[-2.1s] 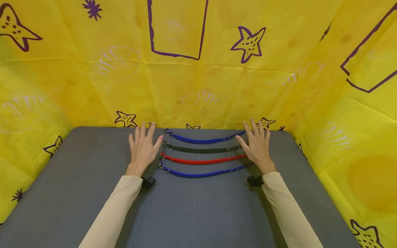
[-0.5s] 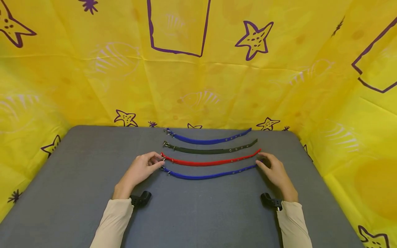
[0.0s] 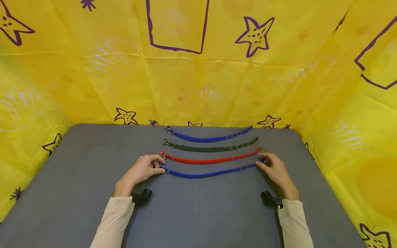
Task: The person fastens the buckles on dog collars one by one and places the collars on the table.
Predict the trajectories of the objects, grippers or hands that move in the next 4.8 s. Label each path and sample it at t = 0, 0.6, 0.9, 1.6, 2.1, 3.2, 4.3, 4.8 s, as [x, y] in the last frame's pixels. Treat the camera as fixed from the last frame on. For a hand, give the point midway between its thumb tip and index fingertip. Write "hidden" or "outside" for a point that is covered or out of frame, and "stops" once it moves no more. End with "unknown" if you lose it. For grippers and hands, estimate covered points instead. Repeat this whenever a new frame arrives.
left hand: [161, 169] [159, 172] [159, 173] [162, 170] [164, 166] [175, 159] [189, 163] [194, 167]
right hand: [257, 160] [258, 167] [258, 166] [255, 158] [254, 155] [234, 159] [213, 171] [210, 171]

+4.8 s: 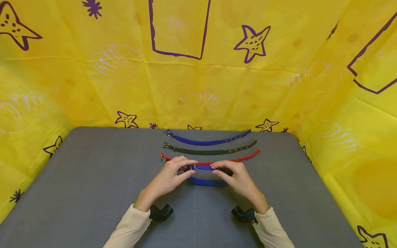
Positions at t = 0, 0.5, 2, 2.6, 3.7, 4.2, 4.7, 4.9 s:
left hand: [194, 169] [195, 171] [196, 176] [195, 174] [197, 175] stops
right hand: [210, 172] [208, 175] [206, 177] [206, 176] [204, 176] [202, 175] [208, 177] [208, 177]

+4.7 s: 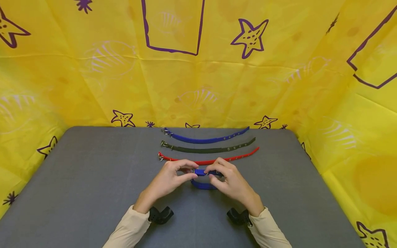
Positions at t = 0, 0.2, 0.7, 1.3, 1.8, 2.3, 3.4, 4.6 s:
left hand: [196, 174] [197, 175] [196, 175] [195, 173] [187, 171] [193, 175] [190, 177] [193, 178]

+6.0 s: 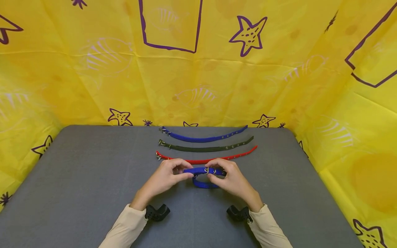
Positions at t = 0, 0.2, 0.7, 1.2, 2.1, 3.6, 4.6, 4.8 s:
blue dog collar: [205, 183] [203, 183] [204, 183] [202, 185] [199, 191] stops

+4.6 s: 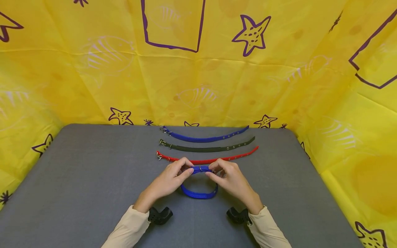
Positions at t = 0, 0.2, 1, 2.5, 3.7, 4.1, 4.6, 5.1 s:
blue dog collar: [199, 196] [199, 195] [190, 195] [136, 189] stops
left hand: [192, 171] [192, 169] [183, 171] [129, 161] [158, 158] [158, 165] [156, 166] [151, 160]
right hand: [205, 174] [205, 174] [205, 174] [235, 160] [235, 163] [237, 166] [244, 165] [242, 164]

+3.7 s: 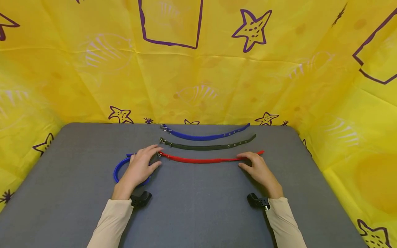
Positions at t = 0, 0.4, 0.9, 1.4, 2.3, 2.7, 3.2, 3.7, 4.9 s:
red dog collar: [209, 161] [206, 167] [204, 168] [201, 162] [201, 170] [203, 171] [205, 170] [208, 172] [204, 173]
left hand: [158, 157] [158, 164] [156, 164] [151, 159] [148, 159] [148, 159] [151, 157] [156, 157] [168, 159]
right hand: [236, 161] [238, 164] [245, 163] [243, 163] [245, 166] [247, 162] [247, 153] [238, 153] [235, 155]

